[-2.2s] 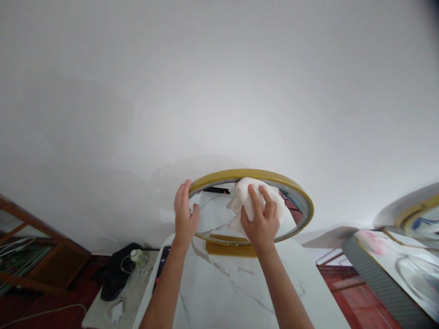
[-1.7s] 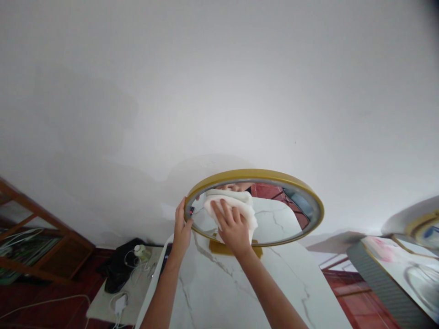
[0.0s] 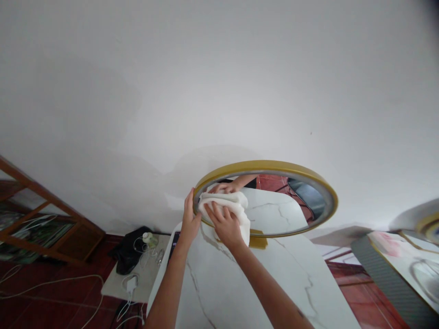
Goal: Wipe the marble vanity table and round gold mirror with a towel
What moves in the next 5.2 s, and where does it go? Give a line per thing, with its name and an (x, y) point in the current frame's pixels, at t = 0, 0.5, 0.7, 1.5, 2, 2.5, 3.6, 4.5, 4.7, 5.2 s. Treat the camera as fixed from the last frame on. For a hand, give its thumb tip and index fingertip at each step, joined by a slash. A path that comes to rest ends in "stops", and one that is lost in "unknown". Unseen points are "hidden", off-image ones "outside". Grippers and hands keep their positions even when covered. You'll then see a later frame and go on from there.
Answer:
white towel: (226, 218) (225, 217) (224, 216) (224, 210) (226, 217) (230, 205) (239, 200) (248, 196) (239, 208) (237, 210)
right hand: (217, 219)/(205, 205) (216, 218)/(204, 205) (216, 219)/(203, 206) (211, 212)/(200, 199) (216, 218)/(204, 205) (224, 209)/(213, 192) (231, 206)/(223, 188) (243, 201)/(241, 182) (233, 212)/(222, 194) (230, 216)/(220, 199)

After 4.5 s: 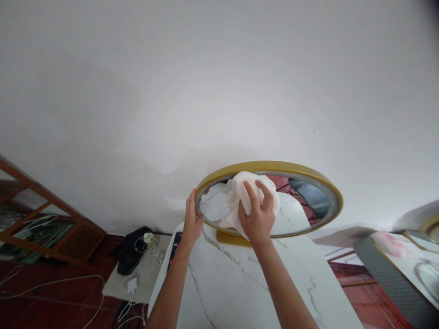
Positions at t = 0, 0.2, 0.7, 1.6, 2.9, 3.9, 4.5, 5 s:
white towel: (252, 197) (242, 209) (240, 211) (227, 218) (220, 222) (223, 228) (224, 224) (227, 221)
left hand: (202, 211)/(195, 191) (203, 211)/(195, 191) (204, 210)/(195, 191) (199, 227)/(192, 207) stops
right hand: (246, 203)/(245, 183) (236, 213)/(225, 195) (233, 217)/(223, 200) (219, 221)/(208, 206) (208, 223)/(200, 210) (213, 228)/(203, 216) (217, 225)/(207, 213) (220, 224)/(211, 210)

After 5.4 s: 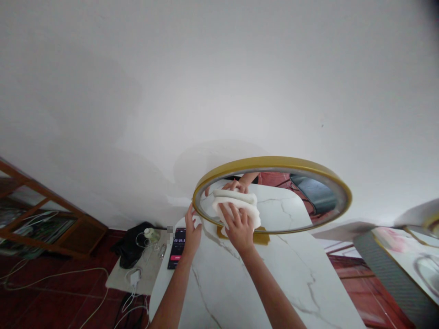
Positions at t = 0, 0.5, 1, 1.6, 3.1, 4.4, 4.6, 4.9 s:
white towel: (237, 216) (235, 222) (223, 229) (233, 235) (220, 228) (273, 256) (272, 257) (260, 251)
left hand: (200, 226)/(192, 205) (200, 225)/(192, 205) (200, 224)/(192, 205) (199, 225)/(192, 205) (202, 226)/(191, 207) (216, 239)/(215, 228) (225, 238)/(224, 230) (228, 232)/(227, 228)
right hand: (229, 221)/(221, 206) (230, 225)/(219, 211) (211, 228)/(202, 217) (223, 233)/(213, 223) (210, 227)/(202, 214) (269, 253)/(256, 233) (267, 255)/(255, 233) (256, 247)/(243, 230)

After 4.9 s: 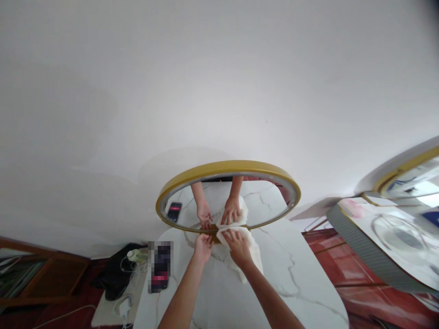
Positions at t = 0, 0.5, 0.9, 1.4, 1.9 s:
white towel: (241, 249) (250, 251) (276, 252) (309, 220) (305, 218)
left hand: (208, 237)/(207, 235) (210, 237)/(207, 236) (231, 248)/(232, 239) (297, 205)/(311, 183) (291, 201)/(302, 179)
right hand: (237, 247)/(224, 232) (246, 247)/(232, 231) (270, 246)/(262, 226) (299, 217)/(304, 200) (294, 217)/(296, 199)

